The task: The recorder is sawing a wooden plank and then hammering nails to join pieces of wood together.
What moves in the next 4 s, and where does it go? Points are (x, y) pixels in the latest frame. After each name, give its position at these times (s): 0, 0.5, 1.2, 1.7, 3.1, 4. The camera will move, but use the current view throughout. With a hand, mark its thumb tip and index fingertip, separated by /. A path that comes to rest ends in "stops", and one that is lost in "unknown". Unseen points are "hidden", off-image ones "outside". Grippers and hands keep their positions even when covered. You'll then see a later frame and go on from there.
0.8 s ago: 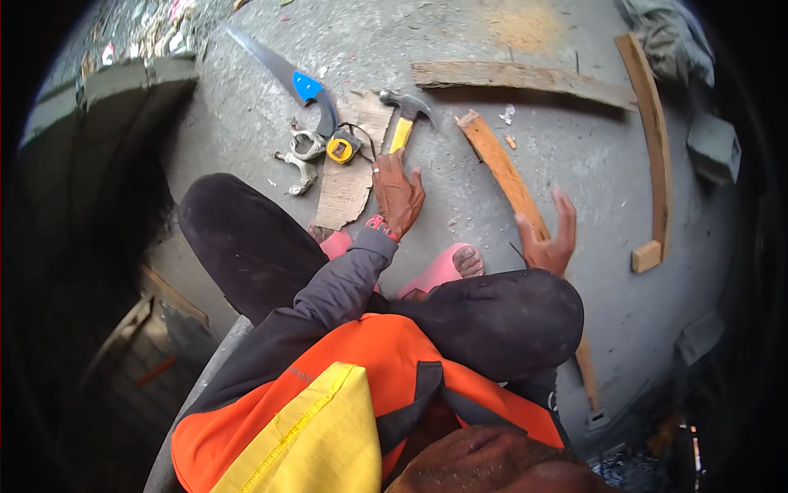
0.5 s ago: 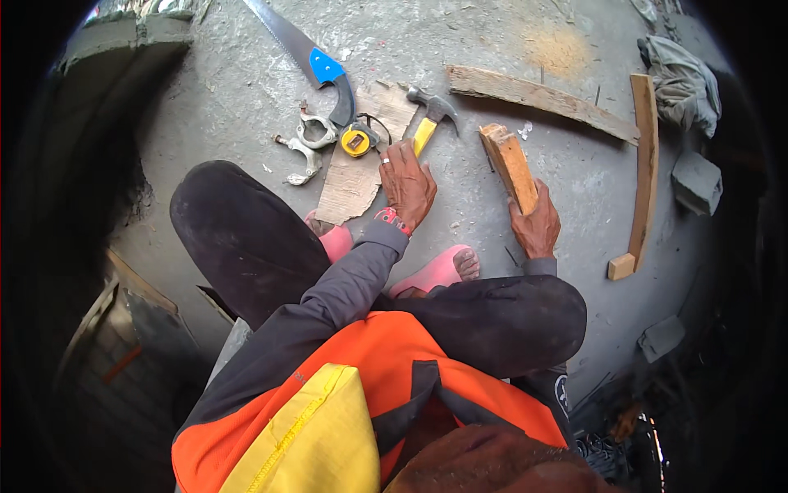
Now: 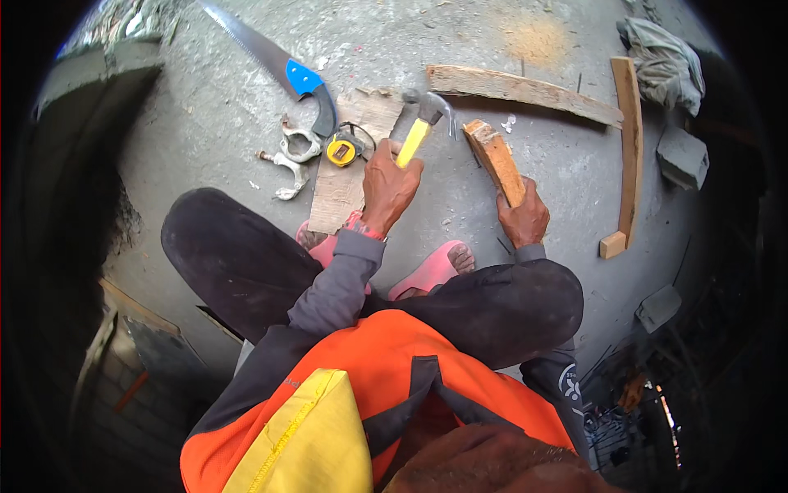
claw hammer with yellow and grey handle: (411, 145) (436, 137) (434, 142) (435, 140) (467, 110) (457, 71)
long orange-brown wooden plank: (513, 190) (509, 187) (512, 190) (510, 190) (537, 259) (529, 223)
left hand: (413, 151)/(402, 148) (441, 147)/(428, 160) (434, 135)/(442, 159) (429, 134)/(438, 160) (496, 126)/(472, 114) (482, 91)/(459, 82)
right hand: (505, 191)/(520, 176) (502, 192)/(515, 177) (504, 192)/(517, 176) (501, 190)/(516, 176) (499, 213)/(542, 194) (528, 247)/(538, 222)

